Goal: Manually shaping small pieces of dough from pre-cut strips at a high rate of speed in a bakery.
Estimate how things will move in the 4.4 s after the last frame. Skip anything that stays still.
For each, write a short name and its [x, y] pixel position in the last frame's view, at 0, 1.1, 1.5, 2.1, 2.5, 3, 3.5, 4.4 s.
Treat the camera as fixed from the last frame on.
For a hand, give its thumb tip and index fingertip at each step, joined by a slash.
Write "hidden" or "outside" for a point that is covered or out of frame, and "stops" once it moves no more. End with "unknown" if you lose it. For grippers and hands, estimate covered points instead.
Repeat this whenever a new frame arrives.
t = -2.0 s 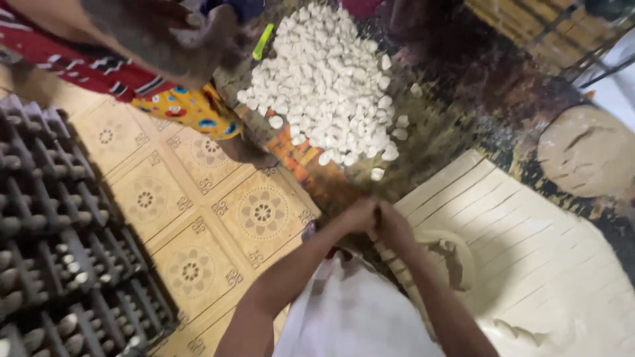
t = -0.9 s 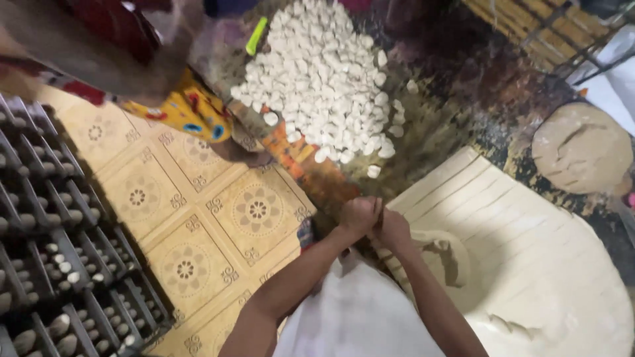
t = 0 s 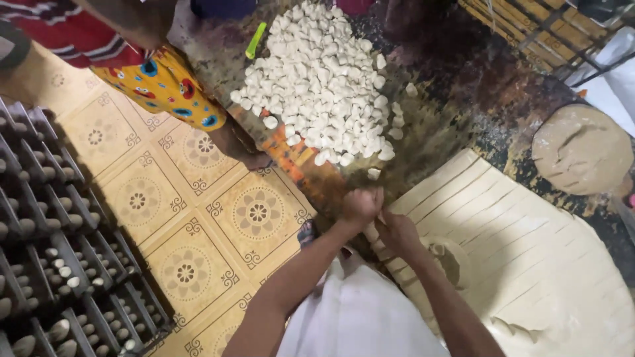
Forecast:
long dough strip: [433, 246] [433, 252] [428, 247] [424, 252] [417, 248] [416, 250] [409, 231] [396, 228]
left hand: [385, 191]/[374, 204] [387, 208]/[383, 201] [387, 211]/[379, 210] [394, 206]/[385, 218] [391, 175]/[378, 165] [395, 207]/[386, 218] [392, 202]/[387, 184] [395, 178]/[385, 178]
right hand: [375, 216]/[380, 223] [385, 200]/[383, 207] [385, 221]/[390, 226] [387, 225]/[392, 220] [382, 212]/[389, 216] [390, 229]/[394, 229] [398, 193]/[393, 199] [386, 215]/[391, 225]

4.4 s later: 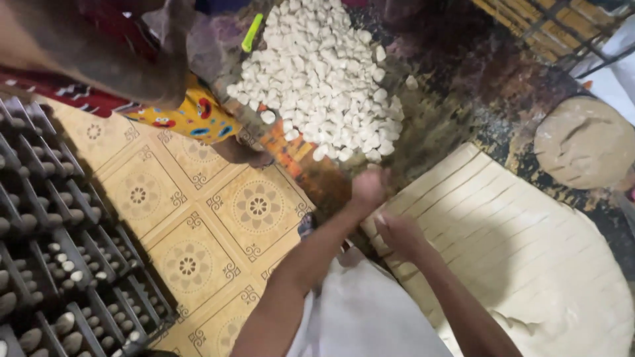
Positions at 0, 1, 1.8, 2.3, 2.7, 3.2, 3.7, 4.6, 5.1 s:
long dough strip: [392, 228] [382, 232] [384, 223] [380, 206] [382, 223] [388, 204] [383, 223] [385, 221] [377, 222]
left hand: [391, 178]/[381, 178] [387, 198]/[376, 214] [383, 199]/[375, 212] [384, 166]/[372, 147] [382, 204]/[373, 215] [382, 171]/[372, 148] [385, 201]/[374, 212] [383, 200]/[374, 213] [381, 215]/[376, 212]
right hand: [382, 216]/[387, 224] [381, 222]/[381, 223] [373, 217]/[380, 214] [368, 210]/[382, 210] [373, 226]/[383, 211] [383, 210]/[388, 208] [376, 226]/[380, 227] [376, 224]/[383, 225] [376, 217]/[377, 211]

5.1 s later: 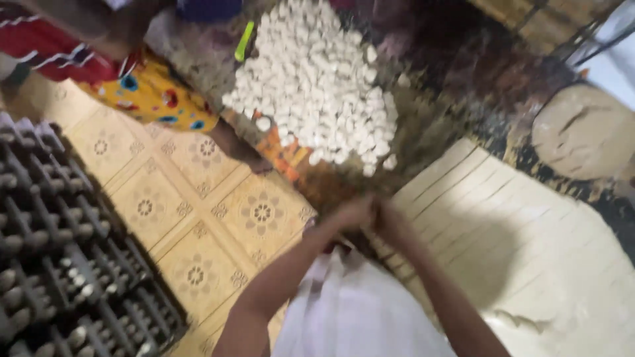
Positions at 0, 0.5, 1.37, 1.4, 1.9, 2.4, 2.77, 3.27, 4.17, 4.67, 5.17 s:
pile of small dough pieces: [313, 85] [313, 85] [313, 85] [313, 85] [312, 48] [302, 48] [301, 35] [312, 47] [313, 76] stops
long dough strip: [420, 180] [420, 180] [420, 180] [420, 180] [420, 180] [420, 180] [420, 180] [420, 180] [419, 177] [347, 191] [388, 206]
left hand: [381, 207]/[376, 203] [380, 192]/[371, 207] [371, 231]/[369, 225] [372, 225]/[371, 219] [382, 129]/[386, 96] [379, 85]/[384, 69] [336, 40]/[337, 15] [349, 70]/[355, 48] [444, 128]/[447, 114] [318, 210]/[308, 199] [330, 191]/[332, 183]
right hand: [377, 208]/[379, 202] [376, 216]/[381, 218] [403, 241]/[398, 225] [404, 235]/[401, 216] [380, 162]/[399, 155] [380, 111]/[390, 109] [352, 39]/[361, 11] [386, 156]/[392, 161] [396, 188]/[410, 188] [390, 203]/[397, 202] unknown

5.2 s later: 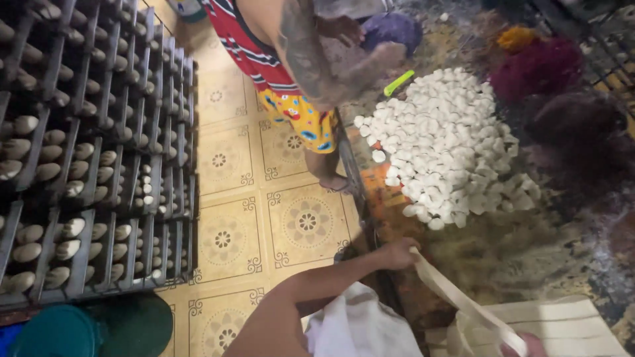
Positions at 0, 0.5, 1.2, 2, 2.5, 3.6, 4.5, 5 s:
long dough strip: [464, 302] [476, 323] [494, 343] [506, 352] [505, 348] outside outside outside
left hand: [418, 256]/[420, 249] [425, 263]/[432, 270] [453, 262]/[439, 268] [459, 269]/[443, 268] [448, 293]/[437, 295] [474, 261]/[462, 245] [455, 299]/[454, 302] [472, 254]/[461, 248]

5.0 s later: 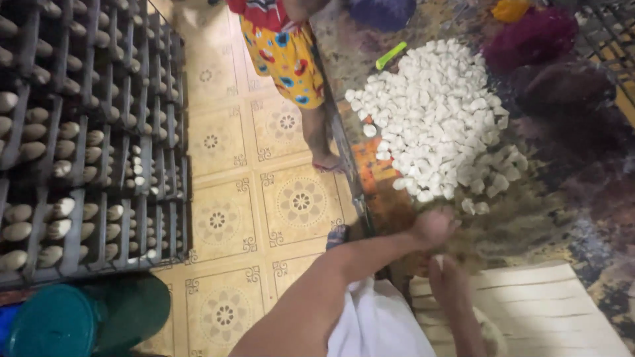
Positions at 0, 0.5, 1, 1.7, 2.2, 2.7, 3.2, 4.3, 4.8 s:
long dough strip: [481, 319] [485, 327] [488, 335] [494, 340] [492, 339] [470, 328] [444, 297] [442, 280] [472, 274]
left hand: [458, 222]/[449, 217] [457, 260]/[440, 266] [440, 267]/[453, 266] [442, 270]/[458, 268] [465, 227]/[455, 220] [458, 256]/[440, 261] [447, 271]/[451, 264] [456, 256]/[441, 262] [466, 247]/[473, 220]
right hand: [434, 261]/[438, 267] [438, 280]/[437, 279] [435, 270]/[445, 258] [451, 266]/[454, 264] [438, 264]/[443, 268] [435, 279]/[446, 276] [442, 270]/[452, 255] [441, 273]/[441, 276] [502, 243]/[475, 246]

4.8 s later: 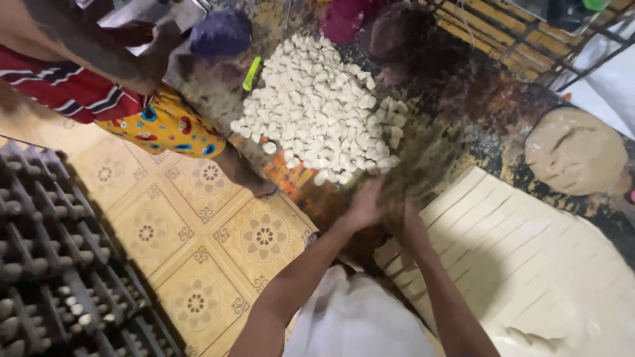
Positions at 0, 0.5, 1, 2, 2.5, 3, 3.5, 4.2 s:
long dough strip: [405, 226] [386, 236] [387, 236] [382, 232] [383, 238] [401, 215] [376, 234] [385, 236]
left hand: [391, 206]/[384, 179] [385, 208]/[374, 224] [387, 220]/[381, 231] [382, 194]/[373, 209] [384, 218]/[377, 232] [379, 186]/[370, 162] [372, 210]/[366, 226] [379, 242]/[382, 236]
right hand: [410, 188]/[396, 201] [377, 236]/[387, 243] [383, 239]/[386, 226] [375, 232]/[384, 235] [375, 243]/[381, 231] [385, 214]/[395, 194] [375, 237]/[382, 242] [380, 246]/[380, 238]

